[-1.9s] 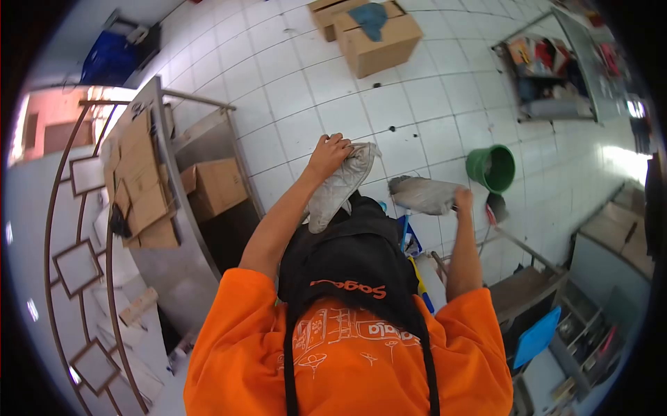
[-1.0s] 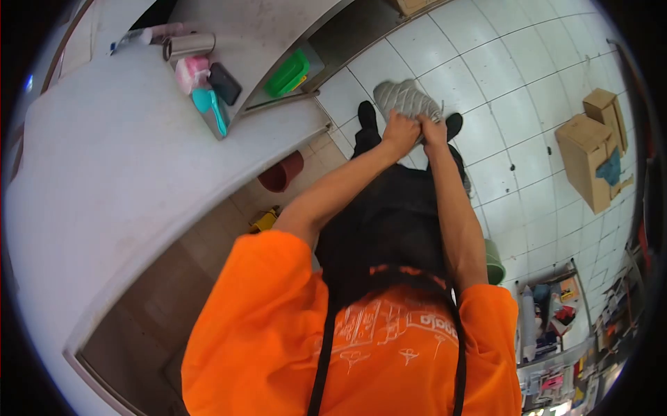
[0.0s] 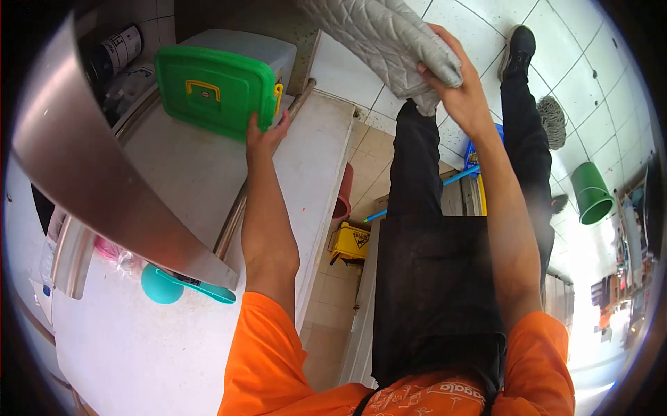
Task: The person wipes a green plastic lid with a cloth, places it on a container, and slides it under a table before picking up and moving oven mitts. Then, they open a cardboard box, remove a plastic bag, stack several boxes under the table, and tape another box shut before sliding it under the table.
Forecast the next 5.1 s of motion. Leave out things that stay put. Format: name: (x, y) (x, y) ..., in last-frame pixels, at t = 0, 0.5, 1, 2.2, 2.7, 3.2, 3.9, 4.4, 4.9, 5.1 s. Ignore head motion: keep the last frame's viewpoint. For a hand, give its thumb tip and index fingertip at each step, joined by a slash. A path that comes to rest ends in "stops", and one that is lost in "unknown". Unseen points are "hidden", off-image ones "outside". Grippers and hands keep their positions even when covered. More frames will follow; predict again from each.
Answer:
grey quilted oven mitt: (377, 44) (295, 73) (232, 79) hidden hidden hidden hidden hidden hidden hidden
grey quilted oven mitt: (401, 31) (310, 59) hidden hidden hidden hidden hidden hidden hidden hidden
green plastic lid with yellow handle: (216, 92) (184, 113) (193, 109) (218, 87) stops
left hand: (253, 105)/(268, 104) (203, 152)/(208, 144) (215, 143)/(219, 140) (255, 102)/(271, 117) (406, 146)/(403, 140) (477, 257)/(457, 239) unknown
right hand: (426, 67)/(428, 25) (334, 98)/(326, 49) (270, 105)/(275, 87) (506, 119)/(508, 120) (524, 192)/(519, 187) (623, 241)/(624, 205) unknown

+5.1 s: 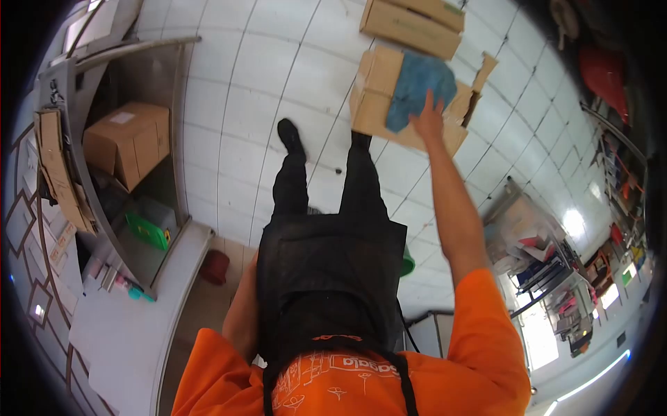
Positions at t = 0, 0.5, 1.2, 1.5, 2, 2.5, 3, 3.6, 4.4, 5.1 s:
blue cloth: (421, 88) (420, 89) (469, 20) outside stops
large torn cardboard box of white bags: (410, 102) (412, 102) (413, 104) (410, 118) (415, 124) (393, 108) (370, 111) (231, 166) (212, 194) (212, 123)
left hand: (278, 239)/(280, 244) (367, 95)/(360, 91) (365, 115)/(366, 126) (368, 149)/(361, 151) (399, 133)/(397, 129) (339, 115)/(330, 100) (276, 151)/(276, 154) (183, 254)/(188, 260) (156, 253)/(159, 255) (118, 181)/(119, 179)
right hand: (409, 112)/(429, 87) (412, 113)/(422, 104) (469, 12)/(477, 12) (460, 57)/(478, 47) (453, 129)/(458, 137) (432, 136)/(443, 144) (405, 139)/(417, 143) (231, 174)/(239, 169) (195, 200)/(204, 197) (217, 172)/(231, 176)

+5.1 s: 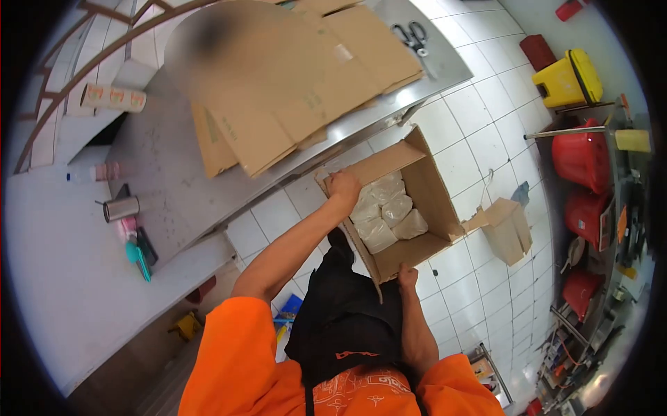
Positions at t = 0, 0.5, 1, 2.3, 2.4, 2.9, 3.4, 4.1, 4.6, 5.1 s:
large torn cardboard box of white bags: (392, 211) (406, 166) (410, 151) (358, 129) (358, 121) (386, 116) (374, 104) (373, 97) (370, 89) (368, 96)
brown cardboard box with white label: (339, 154) (339, 154) (339, 154) (339, 154) (339, 154) (339, 154) (339, 154) (339, 154) (339, 154) (308, 142)
left hand: (347, 188)/(346, 186) (374, 154)/(371, 153) (370, 126)/(369, 124) (390, 147)/(383, 128) (390, 152)/(383, 130) (382, 150)/(376, 126) (386, 133)/(383, 115) (381, 108)/(373, 90) (253, 161)/(239, 161) (262, 136)/(262, 132)
right hand: (401, 260)/(400, 268) (419, 210)/(417, 218) (423, 185)/(421, 196) (376, 138)/(371, 147) (379, 132)/(374, 142) (449, 119)/(454, 117) (391, 122)/(404, 107) (397, 92)/(406, 82) (386, 60)/(386, 47) (377, 74)/(385, 64)

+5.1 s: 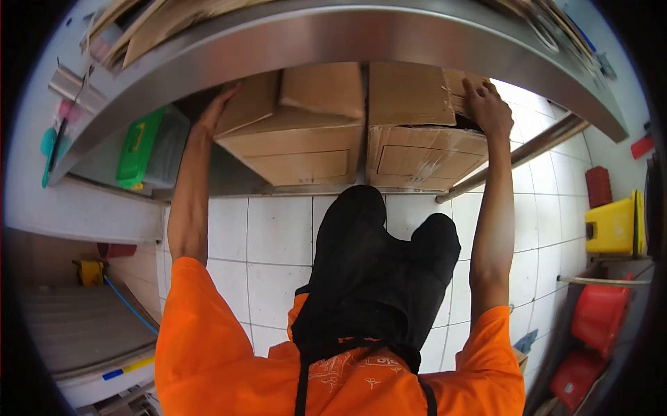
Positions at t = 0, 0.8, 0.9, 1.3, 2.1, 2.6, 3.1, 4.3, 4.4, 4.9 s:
large torn cardboard box of white bags: (427, 127) (432, 140) (432, 139) (433, 117) (434, 138) stops
small cardboard box with green print: (520, 361) (520, 361) (520, 361) (520, 361) (520, 361) (506, 374) (506, 372) (487, 361) (474, 358) (457, 359)
brown cardboard box with white label: (295, 127) (319, 124) (319, 123) (310, 120) (309, 128) stops
left hand: (236, 82)/(246, 85) (261, 70)/(264, 78) (262, 66)/(265, 76) (242, 69)/(255, 74) (326, 226)/(332, 231) (304, 233)/(308, 236) (295, 227)/(289, 233) (436, 352)/(445, 352) (436, 348)/(446, 348) (457, 360)/(466, 335)
right hand: (465, 85)/(479, 82) (480, 88)/(487, 92) (484, 89)/(492, 95) (476, 88)/(490, 80) (431, 250)/(435, 232) (497, 370)/(494, 379) (495, 376)/(493, 381) (464, 344)/(474, 339) (469, 363)/(479, 359) (467, 398)/(453, 398)

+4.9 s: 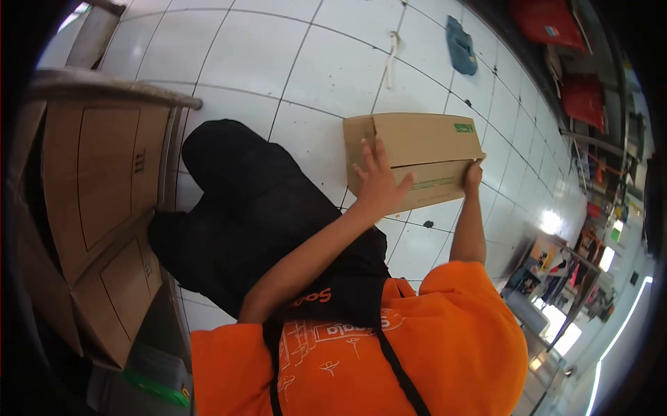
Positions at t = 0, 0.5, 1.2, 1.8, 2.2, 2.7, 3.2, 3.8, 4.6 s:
small cardboard box with green print: (415, 161) (394, 158) (337, 166) (332, 150) (309, 149) (331, 147) (342, 153) (326, 157) (309, 193)
strip of clear packing tape: hidden hidden (427, 176) (427, 176) (306, 134) (460, 168) (460, 168) hidden hidden
left hand: (413, 175)/(384, 144) (358, 143)/(329, 129) (275, 118)/(274, 131) (307, 66)/(304, 59) (323, 65)/(321, 51) (347, 76)/(345, 61) (358, 77)/(355, 63) (263, 59)/(269, 57) (235, 118)/(238, 142)
right hand: (481, 152)/(471, 160) (468, 155)/(460, 170) (434, 178)/(403, 174) (404, 157)/(409, 163) (303, 140)/(317, 124) (482, 189)/(499, 190) (361, 198)/(371, 180) (437, 149)/(422, 148) (442, 140)/(414, 143)

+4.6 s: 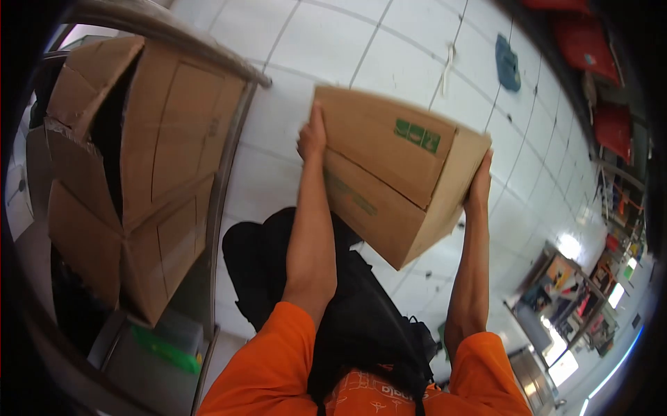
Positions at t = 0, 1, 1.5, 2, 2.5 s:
small cardboard box with green print: (396, 175) (297, 399) (256, 381) (214, 356) (214, 341)
left hand: (317, 102)/(311, 123) (305, 414)/(315, 395) (287, 392)/(297, 378) (219, 356)/(230, 348) (208, 345)/(223, 340)
right hand: (492, 150)/(467, 149) (216, 380)/(235, 359) unknown

